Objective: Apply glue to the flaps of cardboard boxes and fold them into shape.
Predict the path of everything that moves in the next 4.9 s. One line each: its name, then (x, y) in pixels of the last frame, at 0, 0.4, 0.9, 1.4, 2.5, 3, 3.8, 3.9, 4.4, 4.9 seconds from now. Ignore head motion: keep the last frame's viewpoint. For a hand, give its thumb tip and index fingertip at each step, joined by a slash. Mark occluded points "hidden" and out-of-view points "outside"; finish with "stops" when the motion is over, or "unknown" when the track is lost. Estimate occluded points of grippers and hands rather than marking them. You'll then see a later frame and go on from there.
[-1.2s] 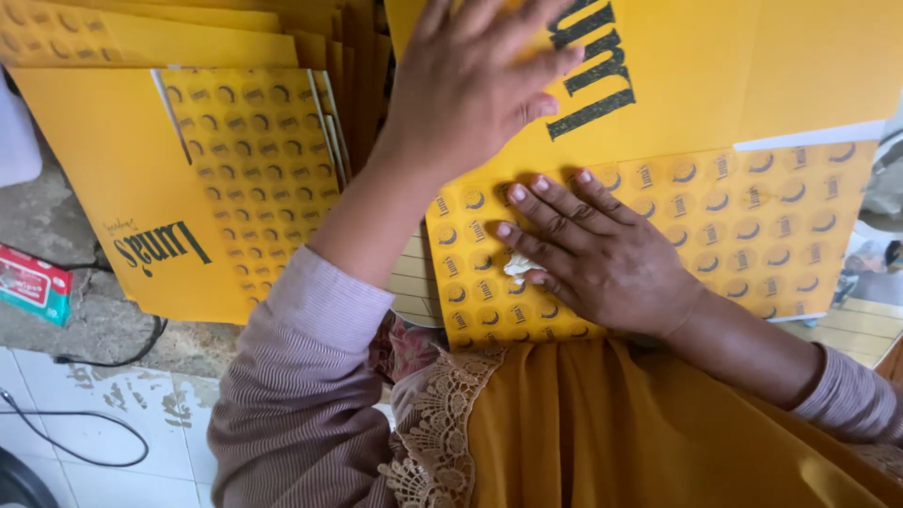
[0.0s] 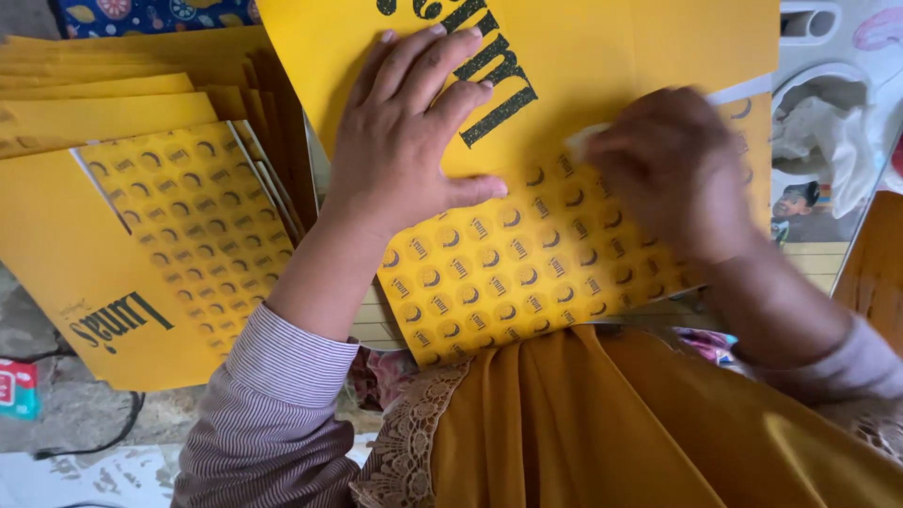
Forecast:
yellow Luna's cardboard box sheet: (543, 120) (543, 123) (540, 118) (537, 121) (518, 121) (537, 119) (537, 137) (533, 135) (532, 127) (533, 124)
small white wad of tissue: (584, 143) (524, 171) (498, 170) (496, 168) (344, 233) (401, 210) (483, 178) (522, 162) (647, 116) (592, 228)
left hand: (496, 188)/(483, 97) (494, 189)/(482, 96) (503, 189)/(485, 90) (409, 222)/(375, 153) (409, 229)/(364, 126) (411, 229)/(377, 147) (403, 225)/(375, 149) (403, 225)/(375, 148) (403, 227)/(368, 154) (402, 228)/(368, 155)
right hand: (594, 142)/(589, 142) (527, 156)/(527, 155) (497, 165)/(495, 168) (506, 161)/(500, 165) (354, 203)/(348, 228) (371, 206)/(353, 230) (490, 182)/(503, 178) (531, 172)/(541, 164) (672, 110)/(667, 94) (613, 219)/(600, 224)

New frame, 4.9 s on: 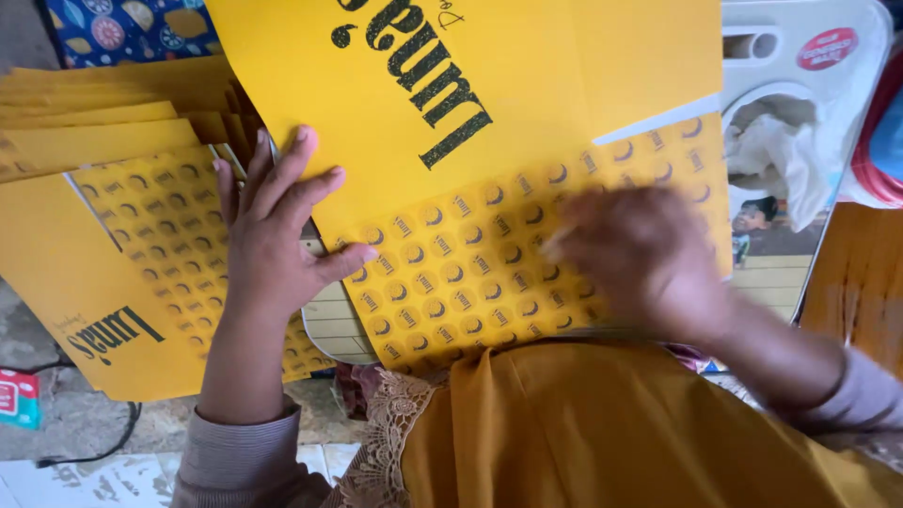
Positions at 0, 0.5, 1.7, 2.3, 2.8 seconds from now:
small white wad of tissue: (552, 246) (544, 241) (588, 182) (526, 177) (531, 166)
left hand: (375, 246)/(340, 177) (379, 243)/(341, 177) (533, 233)/(533, 197) (528, 234)/(539, 176) (529, 235)/(543, 188)
right hand: (572, 236)/(558, 242) (556, 237)/(552, 241) (604, 182)/(595, 177) (547, 146)/(533, 166) (550, 150)/(527, 160)

